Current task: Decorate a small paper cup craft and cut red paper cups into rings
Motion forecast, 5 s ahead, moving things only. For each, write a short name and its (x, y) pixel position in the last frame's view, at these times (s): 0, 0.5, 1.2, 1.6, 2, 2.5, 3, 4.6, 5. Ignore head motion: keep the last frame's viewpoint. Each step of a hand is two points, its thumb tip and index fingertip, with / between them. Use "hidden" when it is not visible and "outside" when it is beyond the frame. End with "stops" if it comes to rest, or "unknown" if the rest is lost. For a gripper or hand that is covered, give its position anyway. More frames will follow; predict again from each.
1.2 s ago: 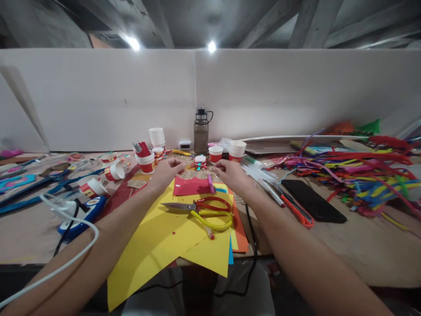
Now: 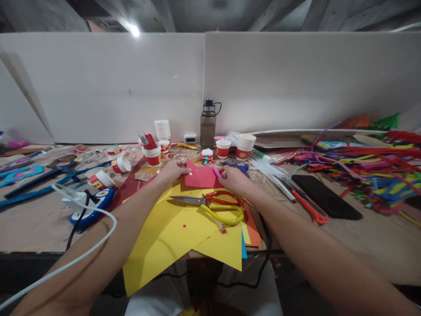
red paper piece: (200, 176) (189, 152) (208, 159) (207, 164) (211, 164) (210, 168) (206, 169) (217, 155) (226, 147)
red and yellow scissors: (210, 205) (210, 205) (210, 205) (210, 203) (206, 192) (185, 146) (178, 134) (184, 140) (190, 176)
left hand: (193, 170)/(190, 166) (173, 149)/(170, 146) (191, 155)/(186, 162) (198, 214)/(203, 199) (193, 193)/(197, 191) (179, 162)/(178, 154) (181, 152)/(177, 146) (183, 157)/(180, 151) (179, 180)/(180, 177)
right hand: (221, 179)/(218, 174) (219, 174)/(219, 171) (221, 159)/(220, 159) (220, 164)/(217, 159) (222, 165)/(219, 160) (221, 169)/(217, 164) (220, 172)/(215, 167) (231, 156)/(230, 151) (241, 148)/(243, 142)

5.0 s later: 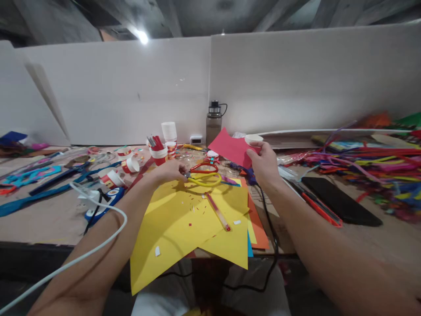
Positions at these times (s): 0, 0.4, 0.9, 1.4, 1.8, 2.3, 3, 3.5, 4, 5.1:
red paper piece: (232, 148) (221, 155) (214, 162) (208, 160) (194, 146) (202, 157) (209, 193) (208, 197) stops
red and yellow scissors: (195, 177) (199, 185) (202, 188) (220, 190) stops
left hand: (185, 180)/(187, 178) (187, 188)/(189, 184) (191, 192)/(195, 186) (203, 161)/(205, 166) (188, 152)/(186, 152) (197, 161)/(193, 161) (204, 186)/(197, 192) (198, 178)/(187, 182) (201, 175)/(193, 179) (201, 172)/(195, 178)
right hand: (247, 149)/(249, 143) (238, 155)/(239, 149) (230, 159)/(230, 155) (224, 162)/(227, 159) (209, 188)/(217, 190) (222, 212)/(213, 201) (273, 162)/(274, 164) (274, 171)/(272, 176) (269, 173)/(279, 180) (267, 201)/(264, 192)

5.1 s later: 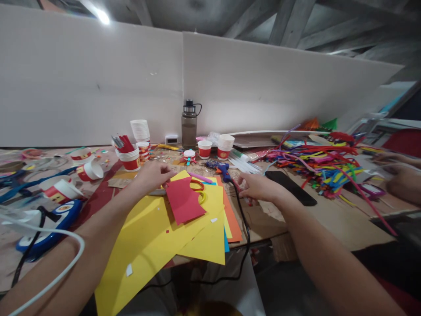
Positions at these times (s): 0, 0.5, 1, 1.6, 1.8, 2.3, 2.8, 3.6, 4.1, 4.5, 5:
pink pen-shaped tool: (202, 178) (202, 178) (202, 178) (202, 178) (202, 178) (202, 178) (202, 178) (196, 172) (194, 167) (192, 168) (191, 169)
clear red pen: (240, 196) (240, 196) (240, 196) (240, 196) (240, 196) (240, 196) (237, 185) stops
left hand: (178, 173)/(171, 180) (178, 173)/(172, 180) (186, 167)/(181, 174) (191, 168)/(193, 174) (188, 166)/(191, 170) (186, 166)/(186, 169) (145, 141)/(151, 146) (169, 158)/(169, 157) (171, 157)/(173, 160) (174, 160)/(176, 160) (178, 163)/(179, 161)
right hand: (239, 195)/(237, 187) (240, 175)/(243, 176) (241, 167)/(245, 166) (221, 169)/(222, 167) (253, 176)/(256, 175) (234, 192)/(237, 186) (243, 190)/(241, 186) (202, 174)/(202, 174) (197, 173)/(194, 171) (197, 174)/(195, 173) (197, 170)/(193, 173)

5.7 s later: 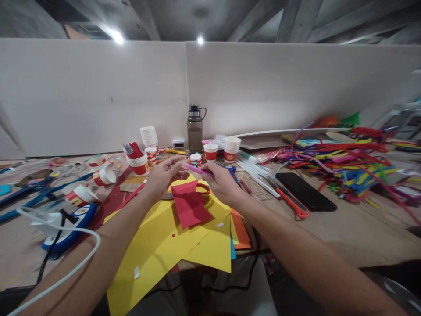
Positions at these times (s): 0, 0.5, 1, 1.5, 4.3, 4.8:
red paper piece: (190, 205) (190, 205) (190, 205) (187, 197) (148, 124) (155, 132)
red and yellow scissors: (203, 192) (203, 192) (203, 192) (203, 192) (156, 156) (163, 160)
pink pen-shaped tool: (194, 169) (258, 180) (255, 185) (253, 190) stops
large yellow paper sheet: (156, 241) (156, 241) (156, 241) (156, 241) (156, 241) (160, 228)
left hand: (182, 162)/(184, 159) (182, 165)/(181, 166) (184, 181)/(179, 182) (184, 181)/(181, 181) (139, 127)/(137, 130) (143, 134)/(145, 132)
right hand: (204, 174)/(200, 174) (260, 180)/(261, 180) (203, 181)/(206, 182) (193, 180)/(193, 173) (189, 178)/(192, 173) (191, 177)/(194, 175)

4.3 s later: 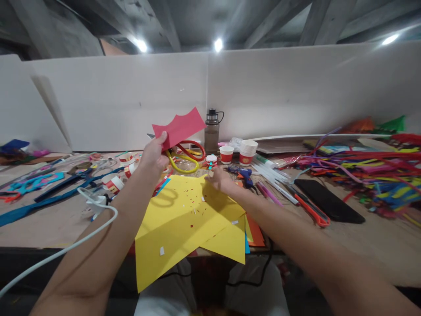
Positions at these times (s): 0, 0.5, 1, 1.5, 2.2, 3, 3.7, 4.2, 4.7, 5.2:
red paper piece: (180, 128) (183, 135) (184, 139) (181, 142) (178, 146) (195, 159) (202, 175) (205, 181) (202, 196) (201, 208)
red and yellow scissors: (182, 155) (186, 159) (186, 162) (183, 165) (180, 168) (188, 182) (214, 192) (230, 193) (214, 182) (214, 184)
large yellow paper sheet: (179, 221) (181, 218) (188, 213) (196, 208) (195, 209) (204, 217) stops
left hand: (167, 130)/(166, 132) (169, 136)/(171, 134) (173, 140)/(172, 139) unknown

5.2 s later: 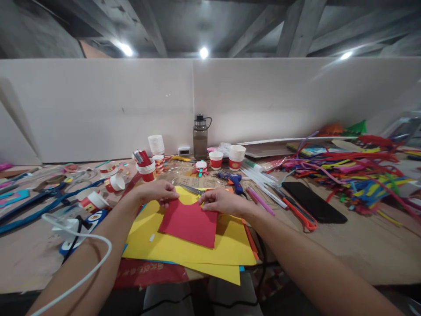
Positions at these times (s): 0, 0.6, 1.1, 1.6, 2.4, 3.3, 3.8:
red paper piece: (191, 222) (190, 233) stops
red and yellow scissors: (204, 194) (205, 197) (207, 197) (211, 202) stops
left hand: (182, 197)/(173, 200) (184, 196)/(171, 201) (198, 182)/(196, 186) (207, 193)/(213, 183) (211, 198)/(215, 182) (189, 172)/(203, 172) (189, 173)/(204, 175)
right hand: (202, 210)/(198, 207) (205, 199)/(203, 201) (207, 186)/(204, 187) (208, 184)/(206, 184) (212, 183)/(210, 184) (210, 182)/(208, 182) (211, 183)/(212, 185)

